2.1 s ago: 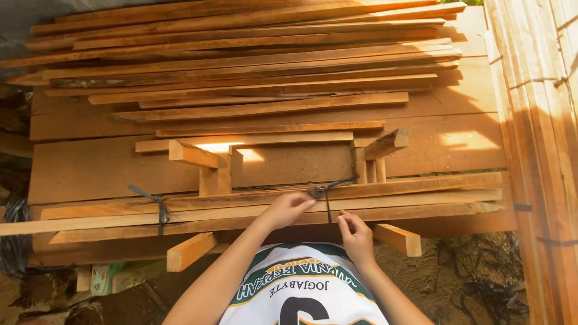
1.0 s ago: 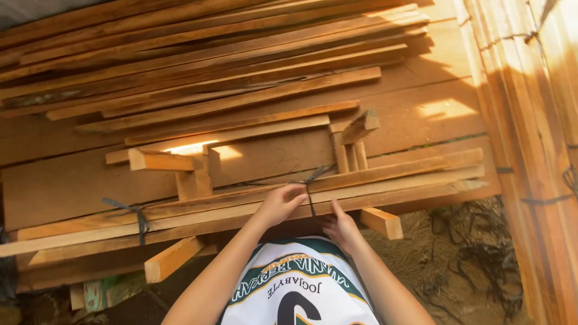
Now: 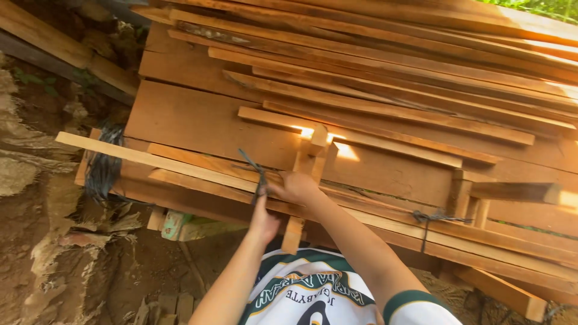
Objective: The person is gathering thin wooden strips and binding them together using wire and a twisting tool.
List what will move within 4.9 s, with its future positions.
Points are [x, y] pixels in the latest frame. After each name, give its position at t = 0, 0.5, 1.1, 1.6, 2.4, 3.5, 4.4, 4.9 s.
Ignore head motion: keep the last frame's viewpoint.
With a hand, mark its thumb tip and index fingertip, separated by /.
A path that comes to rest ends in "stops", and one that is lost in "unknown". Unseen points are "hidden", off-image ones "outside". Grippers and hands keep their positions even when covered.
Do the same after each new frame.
tied bundle of wooden strips: [343, 215] [344, 209] [343, 204] [352, 206] [485, 264] outside outside outside
left hand: [259, 177]/[265, 191] [266, 177]/[273, 188] [325, 219]/[326, 225] [333, 197]/[327, 202] [453, 257]/[454, 243] outside outside outside
right hand: [272, 184]/[282, 175] [275, 182]/[281, 174] [392, 223]/[395, 201] [399, 227]/[405, 212] outside outside outside [573, 311]/outside

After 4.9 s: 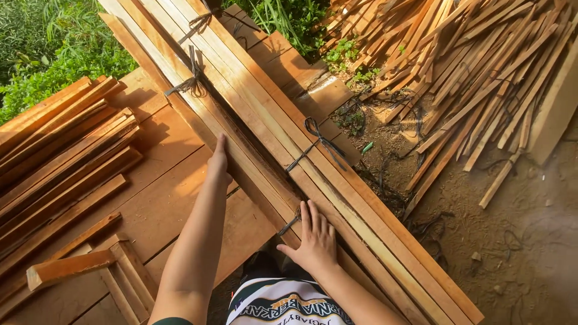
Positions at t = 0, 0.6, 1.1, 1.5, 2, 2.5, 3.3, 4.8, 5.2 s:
tied bundle of wooden strips: [250, 164] [246, 172] [241, 169] [247, 172] [250, 170] [243, 172] [238, 165] [251, 154] [250, 160]
left hand: [221, 136]/[228, 149] [202, 159]/[211, 171] [220, 161]/[224, 165] [228, 160]/[226, 164] [224, 159]/[213, 162] [223, 181]/[238, 173] [286, 212]/[263, 211] [284, 196]/[269, 205] [279, 196]/[263, 204]
right hand: [278, 247]/[304, 203] [277, 253]/[299, 209] [282, 250]/[300, 210] [284, 248]/[303, 209] [283, 248]/[299, 211] [283, 245]/[296, 210] [334, 193]/[350, 188] [326, 188]/[348, 171] [319, 171]/[340, 170]

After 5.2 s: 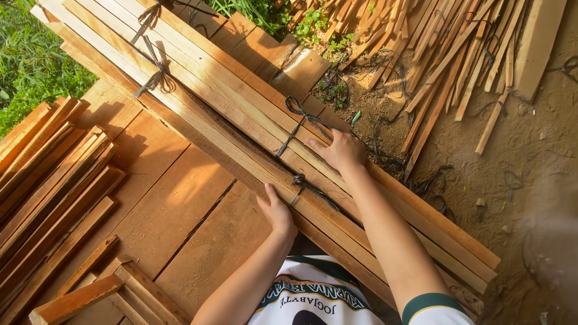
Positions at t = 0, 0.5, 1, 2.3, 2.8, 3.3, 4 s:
tied bundle of wooden strips: [232, 146] [235, 147] [231, 159] [223, 169] stops
left hand: [270, 178]/[259, 187] [258, 178]/[242, 186] [200, 137]/[201, 145] [212, 193]/[193, 179] [189, 285]/[166, 276] outside outside
right hand: [309, 142]/[334, 134] [323, 137]/[343, 124] [246, 112]/[272, 91] [242, 183]/[244, 159] [211, 302]/[210, 275] outside outside

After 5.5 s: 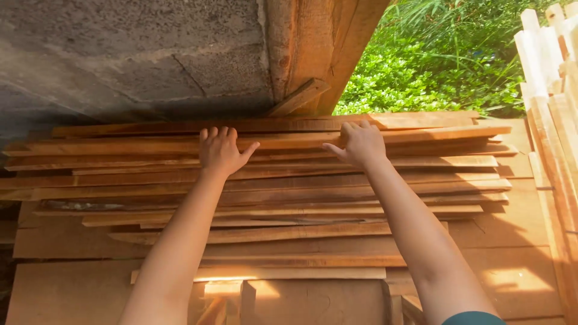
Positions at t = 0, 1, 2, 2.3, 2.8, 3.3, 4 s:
bunch of loose wooden strips: [266, 143] [261, 139] [271, 145] [272, 168] [271, 193] [267, 189] [267, 189]
left hand: [255, 144]/[233, 138] [257, 138]/[234, 123] [252, 155]/[236, 132] [259, 186]/[242, 160] [269, 217]/[250, 190] [257, 176]/[242, 154] [249, 172]/[242, 159]
right hand: [328, 146]/[347, 139] [310, 129]/[329, 116] [315, 156]/[329, 132] [325, 181]/[339, 156] [323, 222]/[335, 187] [335, 176]/[344, 155] [344, 171]/[350, 157]

